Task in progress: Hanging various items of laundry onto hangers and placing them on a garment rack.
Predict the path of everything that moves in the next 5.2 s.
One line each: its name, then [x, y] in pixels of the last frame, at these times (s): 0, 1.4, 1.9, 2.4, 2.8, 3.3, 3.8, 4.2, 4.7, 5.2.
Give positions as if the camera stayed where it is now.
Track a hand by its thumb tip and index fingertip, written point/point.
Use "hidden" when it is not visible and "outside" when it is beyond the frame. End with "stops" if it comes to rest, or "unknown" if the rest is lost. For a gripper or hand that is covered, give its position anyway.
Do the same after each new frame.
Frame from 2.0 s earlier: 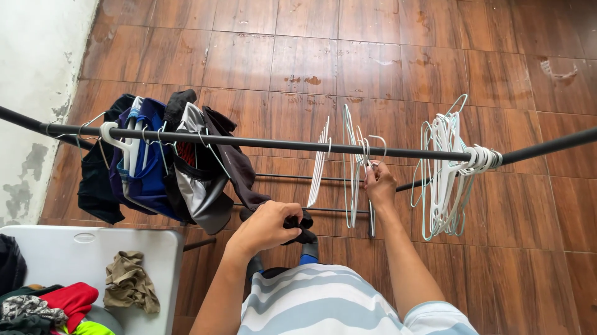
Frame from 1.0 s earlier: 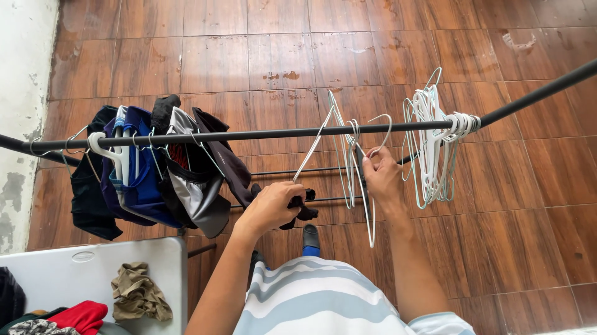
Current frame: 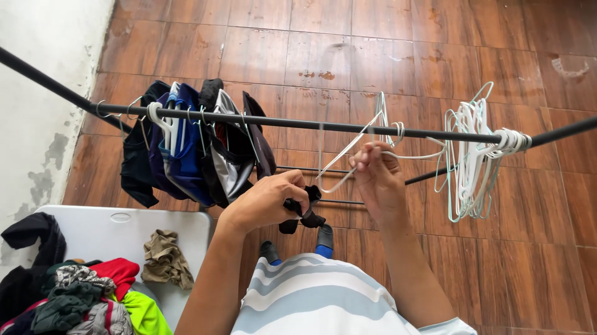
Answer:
small black garment: [304, 210] [275, 199] [280, 203] [301, 200] [312, 191] [311, 184] [315, 201] [317, 206] [320, 217] [303, 201]
thin white hanger: [350, 158] [290, 176] [300, 182] [302, 186] [309, 177] [297, 167] [320, 183] [342, 183] [325, 201] [303, 161]
left hand: [296, 219]/[301, 213] [254, 202]/[239, 195] [254, 197]/[239, 194] [251, 199]/[245, 189] [294, 188]/[291, 183] [265, 178]/[263, 175] [290, 195]/[291, 191] [245, 207]/[245, 195] [287, 198]/[285, 188] [295, 195]/[283, 177]
right hand: [379, 152]/[372, 147] [331, 179]/[325, 178] [328, 176]/[325, 175] [325, 184]/[322, 182] [324, 184]/[320, 171] [379, 174]/[375, 164] [336, 191]/[331, 178] [388, 185]/[381, 179] [343, 216]/[342, 213] [305, 171]/[308, 170]

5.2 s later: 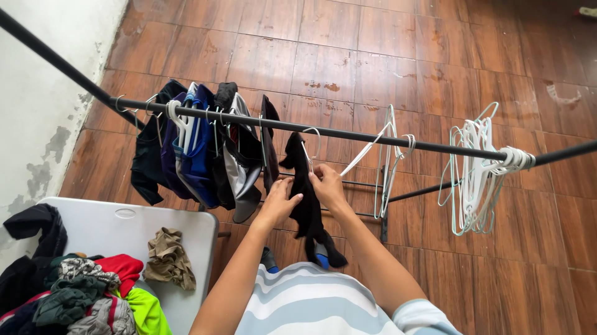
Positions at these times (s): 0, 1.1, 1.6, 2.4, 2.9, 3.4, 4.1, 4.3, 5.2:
small black garment: [306, 203] [306, 158] stops
thin white hanger: [309, 163] [316, 149] stops
dark gray-green garment: [67, 302] [67, 302] [67, 302] outside [82, 328] outside outside outside hidden
light gray underwear with red band: [104, 318] [104, 318] [104, 318] [104, 318] outside outside [47, 319] [68, 306] [134, 303]
left hand: [300, 196]/[289, 177] [238, 206]/[228, 198] [119, 334]/[110, 333] outside outside outside outside outside outside
right hand: [311, 172]/[314, 171] [240, 202]/[235, 201] [143, 290]/[131, 290] [60, 288]/[47, 284] [134, 274]/[125, 262] outside [41, 288]/[33, 287] [62, 270]/[58, 272] outside

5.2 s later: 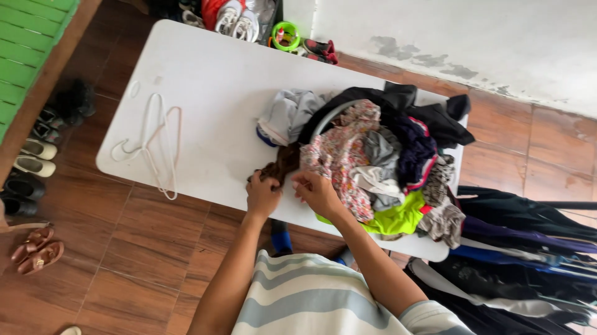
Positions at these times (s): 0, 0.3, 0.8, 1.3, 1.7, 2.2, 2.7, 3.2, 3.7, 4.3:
dark brown garment: [278, 167] [268, 170] [345, 170] [507, 215] [442, 200] [460, 203] [460, 203] hidden hidden hidden
navy underwear with red trim: [416, 152] [416, 152] [416, 152] [416, 152] [416, 152] [417, 137] [501, 191] [437, 207] [444, 228] [444, 228]
gray shorts with white pockets: [381, 167] [381, 167] [381, 167] [381, 167] [381, 167] [381, 167] [381, 167] [395, 160] [479, 180] [496, 193]
left hand: [280, 186]/[276, 181] [262, 197]/[261, 191] [333, 196]/[332, 195] [418, 204]/[411, 201] [407, 185]/[402, 182] [387, 192]/[384, 180] [390, 180]/[393, 167] [373, 173]/[370, 146] [445, 164]/[446, 160] [401, 166]/[402, 140]
right hand: [296, 184]/[293, 179] [280, 184]/[278, 180] [336, 178]/[345, 157] [515, 224]/[537, 207] [429, 197]/[432, 187] [416, 153]/[422, 139] [540, 200]/[562, 195] [417, 208]/[420, 201] [403, 192]/[409, 168] [491, 179]/[493, 159]

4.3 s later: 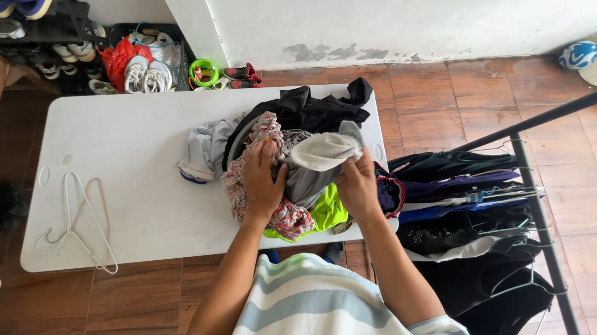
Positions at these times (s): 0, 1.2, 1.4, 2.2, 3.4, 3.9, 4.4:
gray shorts with white pockets: [320, 163] [318, 145] [341, 160] outside outside outside outside
left hand: [283, 165]/[274, 143] [273, 110]/[311, 96] [279, 116]/[333, 111] [398, 324]/[408, 321] outside outside outside
right hand: [346, 154]/[344, 137] [356, 180]/[354, 149] [363, 191]/[367, 168] outside outside outside outside

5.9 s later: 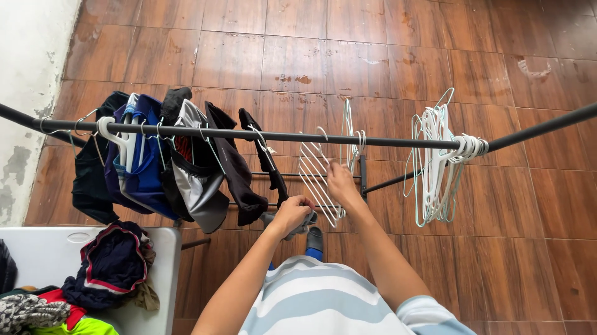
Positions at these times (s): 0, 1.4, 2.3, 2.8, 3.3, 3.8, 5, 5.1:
white multi-bar hanger: [319, 181] [325, 188] [319, 176] [303, 194] [297, 207] [304, 211] [274, 165] [282, 168]
gray shorts with white pockets: [297, 223] [285, 208] [252, 181] [265, 189] [262, 215] [292, 242] [248, 216] [244, 213]
left hand: [308, 209]/[311, 208] [280, 190]/[295, 193] [236, 175]/[243, 146] [252, 174]/[257, 155] [239, 153]/[242, 155] [293, 214]/[284, 205] [241, 179]/[244, 174] [252, 182]/[257, 175]
right hand: [329, 166]/[328, 165] [371, 178]/[353, 178] [343, 178]/[339, 173] [303, 202]/[299, 198] [304, 218]/[293, 216] [301, 219]/[311, 224] [321, 211]/[315, 197] [298, 217]/[291, 190]

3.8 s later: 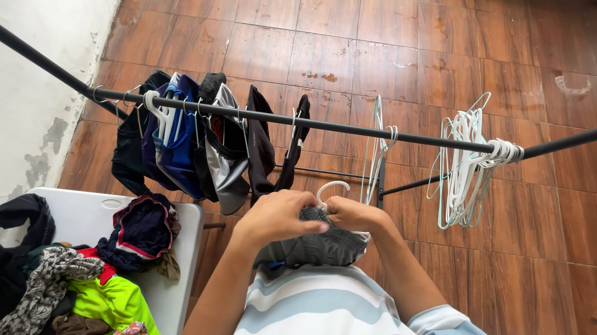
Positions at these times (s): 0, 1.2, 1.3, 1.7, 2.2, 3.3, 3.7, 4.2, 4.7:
white multi-bar hanger: [326, 212] [306, 163] [314, 167] [317, 158] [313, 169] [311, 176] [325, 173] [334, 158] [333, 156]
gray shorts with white pockets: [312, 242] [274, 211] [271, 208] [280, 199] [303, 206] [312, 207] [320, 201] [327, 189] [322, 170]
left hand: [318, 213]/[308, 204] [271, 174]/[274, 169] [282, 178]/[287, 172] [281, 170]/[288, 166] [273, 182]/[276, 178] [298, 181]/[296, 184] [320, 197]/[322, 185] [334, 170]/[334, 163] [338, 173]/[338, 156]
right hand: [323, 220]/[331, 226] [343, 214]/[337, 199] [321, 217]/[314, 190] [306, 212]/[306, 209] [376, 179]/[373, 183] [342, 186]/[336, 179] [352, 171]/[356, 160] [327, 198]/[340, 158] [328, 187]/[335, 152]

